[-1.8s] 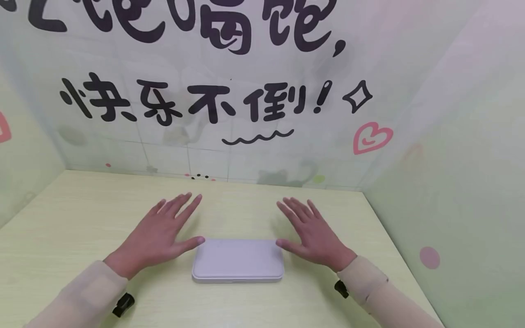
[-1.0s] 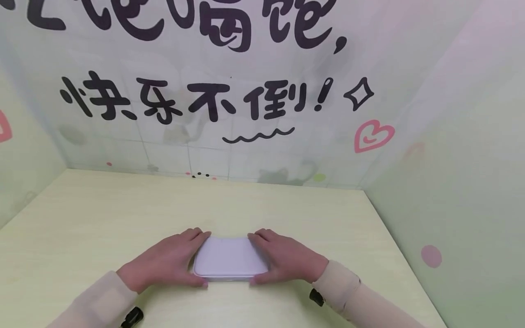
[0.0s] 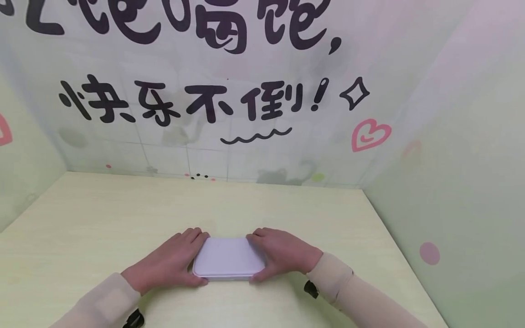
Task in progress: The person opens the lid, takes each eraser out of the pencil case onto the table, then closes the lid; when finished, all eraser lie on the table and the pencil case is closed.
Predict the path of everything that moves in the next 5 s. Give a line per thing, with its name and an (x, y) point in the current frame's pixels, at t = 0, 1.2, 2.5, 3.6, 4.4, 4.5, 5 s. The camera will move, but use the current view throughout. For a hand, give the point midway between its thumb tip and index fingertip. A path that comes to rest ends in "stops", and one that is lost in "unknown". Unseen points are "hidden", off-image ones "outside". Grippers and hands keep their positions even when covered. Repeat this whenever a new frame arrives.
lavender pencil case lid: (235, 256) (235, 248) (241, 222) stops
right hand: (251, 260) (252, 253) (273, 209) (274, 221) (274, 222) (275, 222) (273, 214)

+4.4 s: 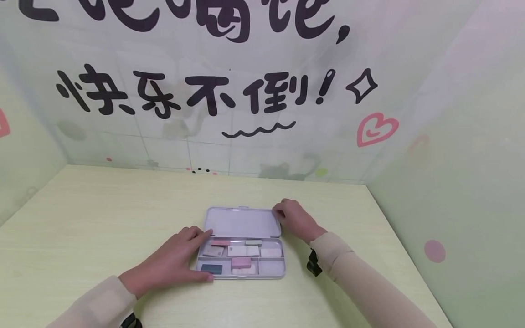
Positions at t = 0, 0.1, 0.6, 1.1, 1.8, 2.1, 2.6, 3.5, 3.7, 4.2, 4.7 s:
white eraser: (237, 251) (237, 251) (237, 251) (237, 251) (237, 251) (236, 250) (239, 248) (244, 227) (246, 226) (275, 223) (306, 216)
right hand: (276, 218) (277, 218) (275, 210) (241, 244) (233, 249) (231, 247) (237, 249) (244, 231) (246, 230) (276, 226) (308, 219)

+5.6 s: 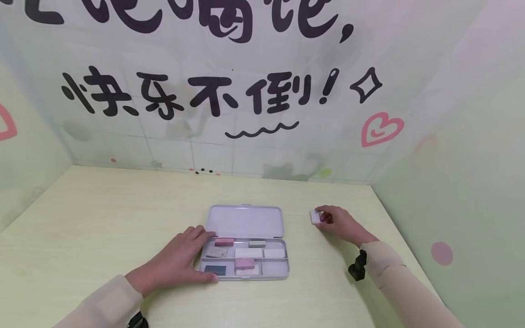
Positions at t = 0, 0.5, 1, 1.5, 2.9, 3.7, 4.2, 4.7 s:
gray-green eraser: (257, 243) (257, 243) (257, 243) (257, 244) (257, 237) (264, 228) (299, 222) (336, 216)
right hand: (318, 221) (318, 220) (297, 218) (263, 247) (258, 240) (263, 232) (301, 225) (338, 220)

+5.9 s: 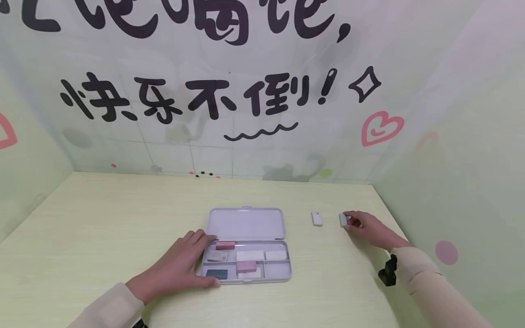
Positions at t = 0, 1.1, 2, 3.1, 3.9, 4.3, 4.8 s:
lilac-pink eraser: (247, 266) (247, 266) (246, 267) (248, 263) (248, 261) (253, 249) (268, 242)
right hand: (347, 223) (315, 216) (246, 269) (248, 265) (248, 265) (252, 252) (269, 247)

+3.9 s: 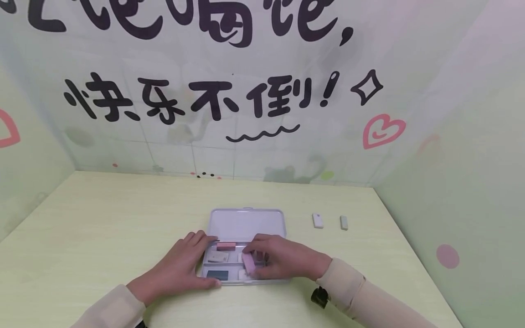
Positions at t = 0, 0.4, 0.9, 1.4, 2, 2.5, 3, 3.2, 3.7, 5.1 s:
lilac-pink eraser: (249, 262) (254, 250) (269, 244) (318, 232) (362, 229) (370, 227) stops
right hand: (249, 266) (253, 254) (270, 248) (319, 234) (363, 231) (371, 229) (373, 229) (373, 228) (370, 225) (223, 250)

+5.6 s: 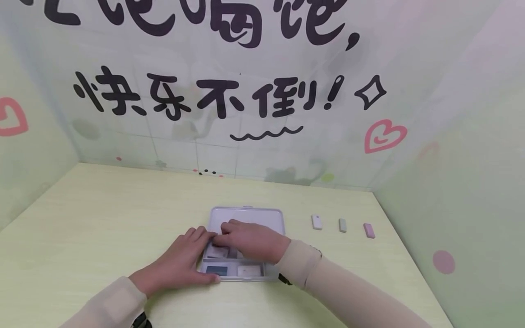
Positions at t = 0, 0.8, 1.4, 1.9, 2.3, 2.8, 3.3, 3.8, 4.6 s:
coral-pink eraser: hidden (227, 240) (236, 237) (275, 240) (311, 244) (327, 251) stops
right hand: (223, 246) (226, 241) (236, 241) (277, 246) (314, 248) (330, 254) (328, 257) (329, 256) (326, 241)

